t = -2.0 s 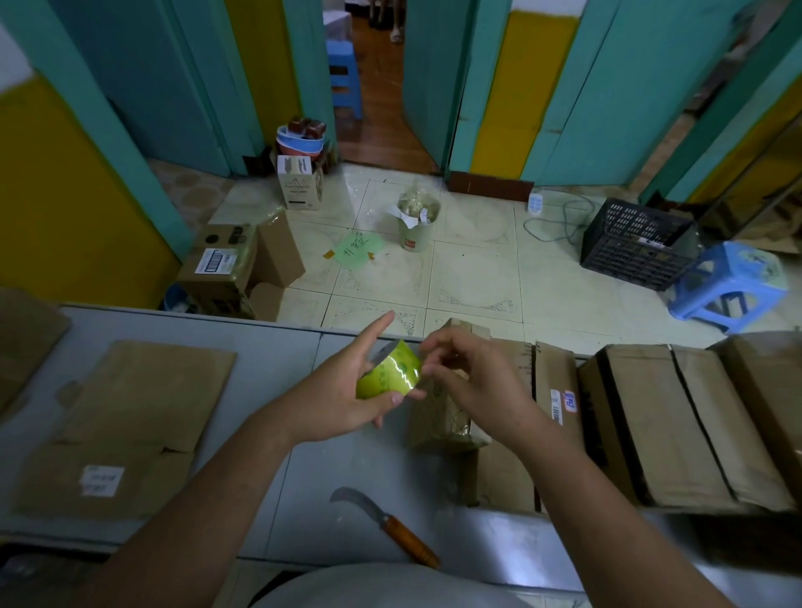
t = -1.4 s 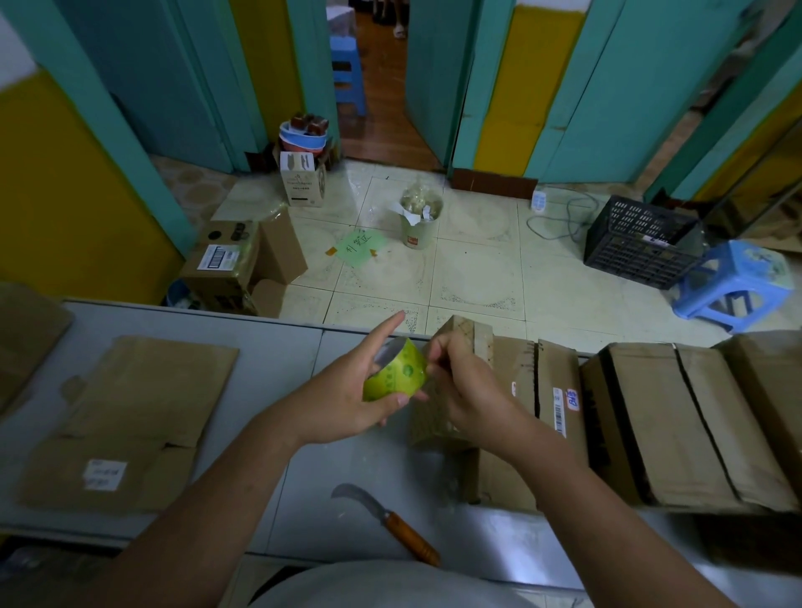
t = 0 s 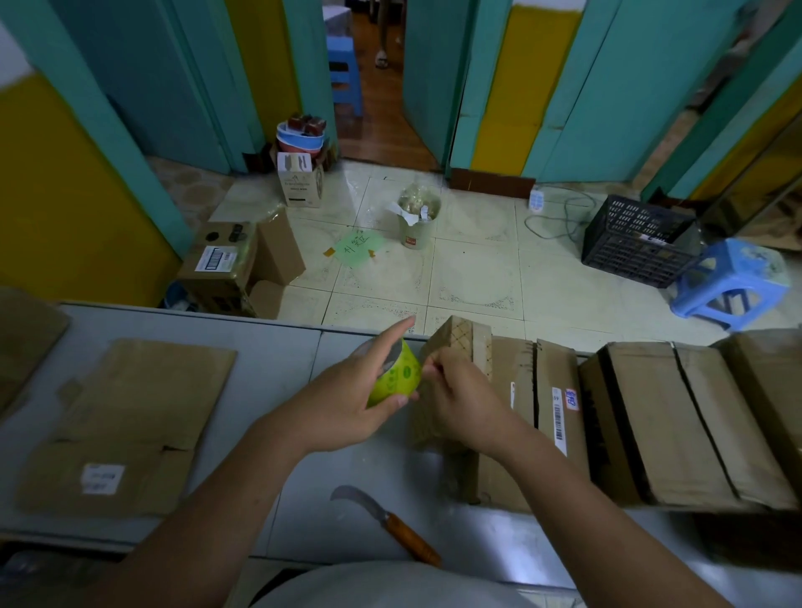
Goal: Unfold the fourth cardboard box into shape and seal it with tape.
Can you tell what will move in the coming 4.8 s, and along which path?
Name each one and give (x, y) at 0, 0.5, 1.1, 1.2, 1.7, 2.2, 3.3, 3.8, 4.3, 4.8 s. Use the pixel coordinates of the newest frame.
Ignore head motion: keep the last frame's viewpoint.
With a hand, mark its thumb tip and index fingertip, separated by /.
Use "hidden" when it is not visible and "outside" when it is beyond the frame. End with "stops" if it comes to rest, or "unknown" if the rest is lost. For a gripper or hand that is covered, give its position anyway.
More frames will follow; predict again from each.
yellow-green roll of clear packing tape: (391, 372) (388, 369) (388, 368) (387, 369) (390, 378) (391, 370) (383, 390) (386, 389) stops
left hand: (411, 396)/(414, 309) (408, 398)/(416, 314) (411, 394)/(417, 310) (412, 398)/(418, 313) (418, 398)/(418, 318) (417, 389)/(402, 327) (398, 371)/(401, 369) (405, 373)/(407, 374) (410, 377)/(411, 373) (415, 387)/(417, 358)
right hand: (426, 369)/(425, 381) (429, 368)/(420, 386) (420, 374)/(425, 374) (422, 371)/(433, 360) (427, 377)/(440, 365) (438, 363)/(454, 351) (458, 356)/(478, 350) (466, 364)/(487, 364) (454, 360)/(449, 363) (456, 361)/(455, 364)

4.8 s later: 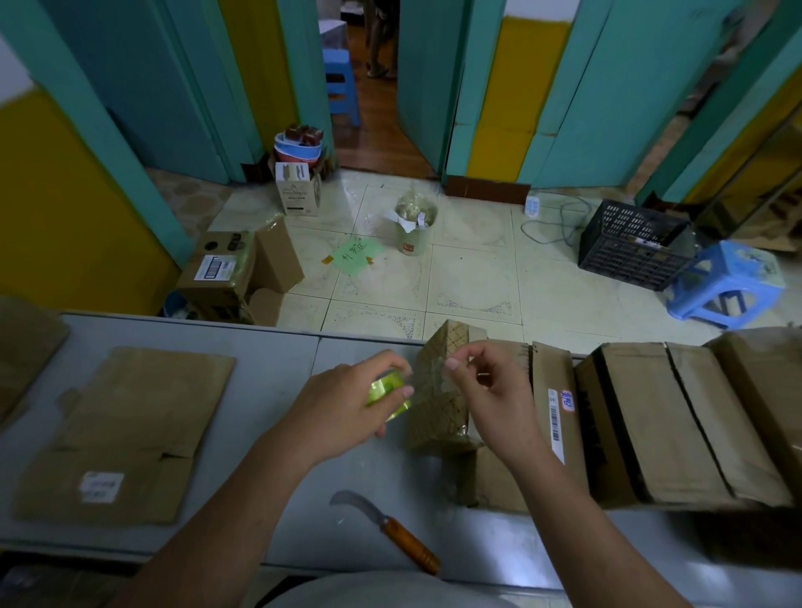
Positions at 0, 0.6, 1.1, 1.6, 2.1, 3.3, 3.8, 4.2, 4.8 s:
yellow-green roll of clear packing tape: (387, 395) (387, 398) (387, 418) (364, 457) (338, 455) (343, 432) (353, 441) (375, 432) (394, 413)
small diamond-patterned cardboard box: (444, 389) (444, 389) (444, 389) (444, 389) (444, 389) (444, 389) (421, 379) (409, 354) (415, 357)
left hand: (411, 389)/(412, 360) (402, 395)/(392, 410) (421, 412)/(382, 416) (418, 436)/(420, 416) (392, 433)/(395, 435) (390, 426)/(385, 421) (395, 431)/(389, 428) (414, 412)/(408, 411) (417, 401)/(406, 381)
right hand: (451, 363)/(450, 366) (467, 358)/(464, 364) (502, 389)/(498, 395) (492, 419)/(486, 423) (467, 428)/(463, 430) (452, 423)/(450, 430) (457, 436)/(445, 424) (462, 402)/(439, 386) (439, 435)/(438, 436)

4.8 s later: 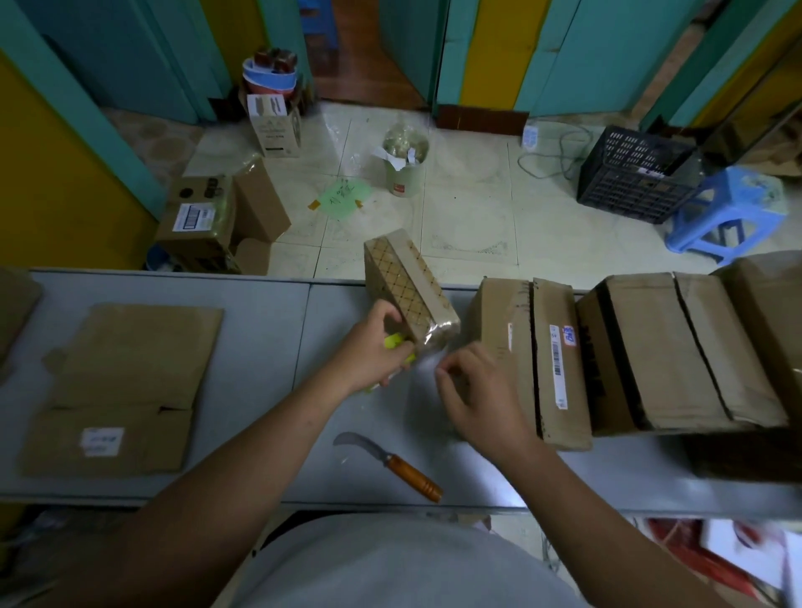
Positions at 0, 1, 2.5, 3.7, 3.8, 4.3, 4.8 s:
yellow-green roll of clear packing tape: (392, 355) (378, 361) (375, 368) (351, 354) (350, 351) (309, 357) hidden
curved knife with wooden handle: (393, 464) (487, 378) (451, 403) (412, 420) stops
small diamond-patterned cardboard box: (412, 293) (415, 285) (413, 297) (402, 274) (398, 275) (396, 281) (400, 289)
left hand: (415, 342)/(403, 323) (407, 345)/(425, 296) (402, 350)/(422, 296) (390, 344)/(428, 302) (390, 344)/(424, 300) (358, 386)/(346, 314) (377, 326)/(381, 309)
right hand: (439, 375)/(438, 376) (482, 394)/(484, 399) (452, 406)/(449, 435) (412, 337)/(421, 314) (411, 341)/(421, 315) (404, 346)/(414, 314) (412, 342)/(410, 311)

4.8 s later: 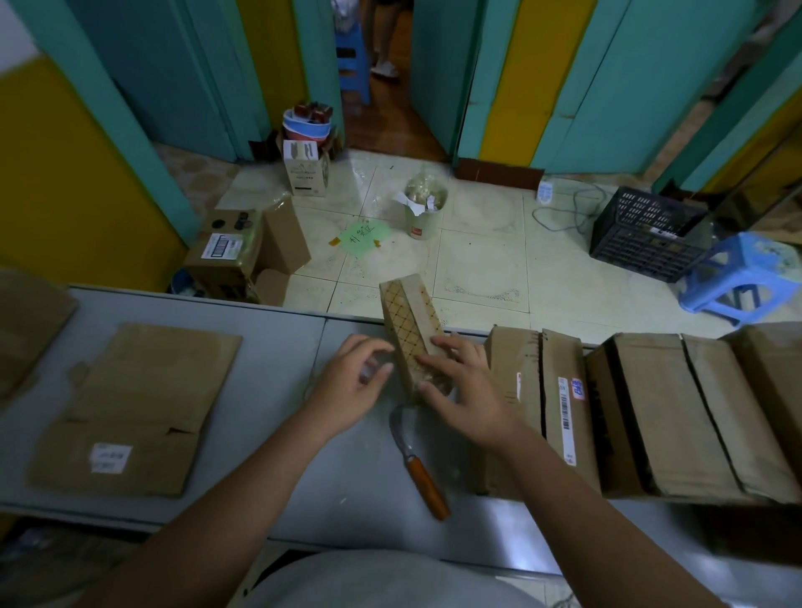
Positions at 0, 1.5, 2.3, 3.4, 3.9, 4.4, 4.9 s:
left hand: (387, 367)/(392, 350) (404, 378)/(403, 380) (396, 384)/(395, 381) (399, 371)/(398, 360) (398, 379)/(406, 369) (406, 380)/(396, 383) (396, 369)/(402, 368)
right hand: (420, 385)/(420, 354) (449, 387)/(448, 377) (442, 386)/(446, 368) (445, 379)/(442, 335) (450, 377)/(438, 337) (437, 379)/(430, 358) (442, 380)/(437, 356)

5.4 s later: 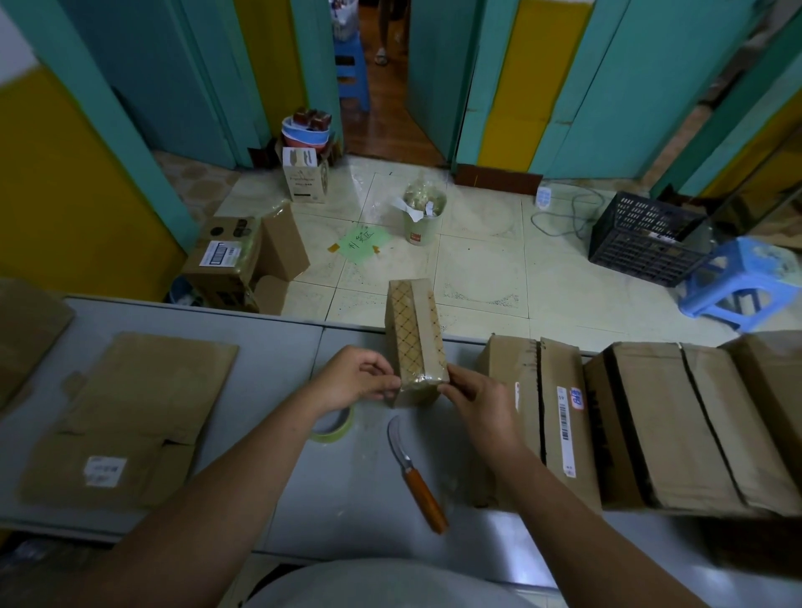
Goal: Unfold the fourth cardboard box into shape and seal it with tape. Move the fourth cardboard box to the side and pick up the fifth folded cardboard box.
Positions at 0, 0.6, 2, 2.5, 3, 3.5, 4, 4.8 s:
small diamond-patterned cardboard box: (416, 340) (412, 335) (517, 373) (558, 417) (553, 413) (570, 416) stops
plain brown cardboard box with small white label: (133, 419) (133, 419) (133, 419) (133, 419) (133, 419) (133, 419) (152, 426) (205, 340)
left hand: (397, 388)/(393, 383) (414, 351)/(401, 338) (475, 393)/(459, 345) (537, 450)/(511, 388) (501, 412)/(488, 354) (214, 374)/(193, 344) (89, 490)/(50, 487) (109, 341)/(91, 331)
right hand: (442, 391)/(438, 364) (419, 370)/(422, 350) (566, 378)/(552, 367) (588, 442)/(593, 401) (556, 411)/(568, 373) (274, 356)/(278, 315) (151, 380)/(195, 336) (235, 296)/(255, 288)

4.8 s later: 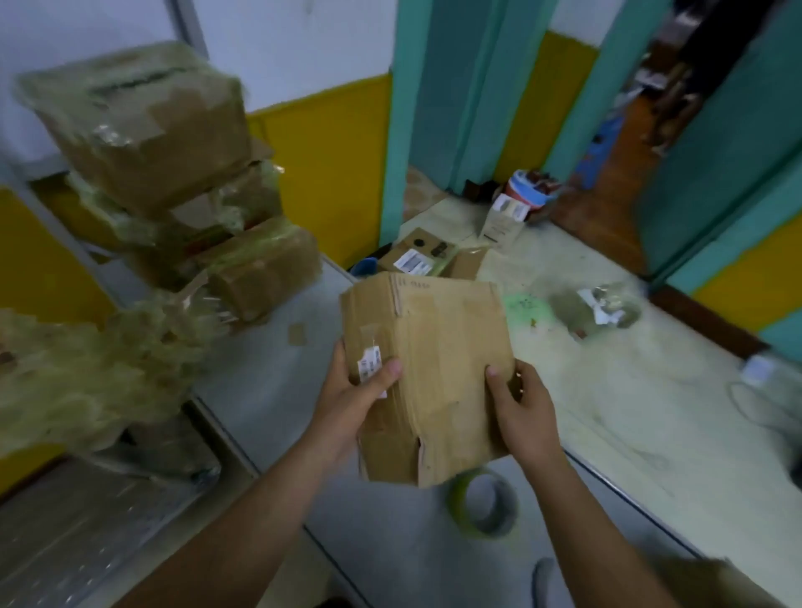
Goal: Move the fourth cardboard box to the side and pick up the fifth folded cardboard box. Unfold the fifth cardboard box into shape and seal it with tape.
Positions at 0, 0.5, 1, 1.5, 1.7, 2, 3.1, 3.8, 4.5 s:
plain brown cardboard box with small white label: (430, 376) (639, 471) (603, 519) (593, 518) (595, 519) (598, 518) (593, 517) (584, 526) (591, 526)
left hand: (407, 364)/(376, 332) (660, 556)/(626, 418) (588, 584)/(603, 475) (580, 491)/(578, 466) (600, 506)/(585, 467) (612, 494)/(591, 472) (589, 491)/(589, 463) (560, 520)/(594, 496) (631, 582)/(639, 512)
right hand: (494, 364)/(503, 359) (751, 565)/(772, 548) (780, 596)/(789, 559) (747, 576)/(740, 555) (725, 567)/(762, 550) (710, 572)/(734, 536) outside/(734, 520) (704, 607)/(742, 541) (685, 564)/(696, 513)

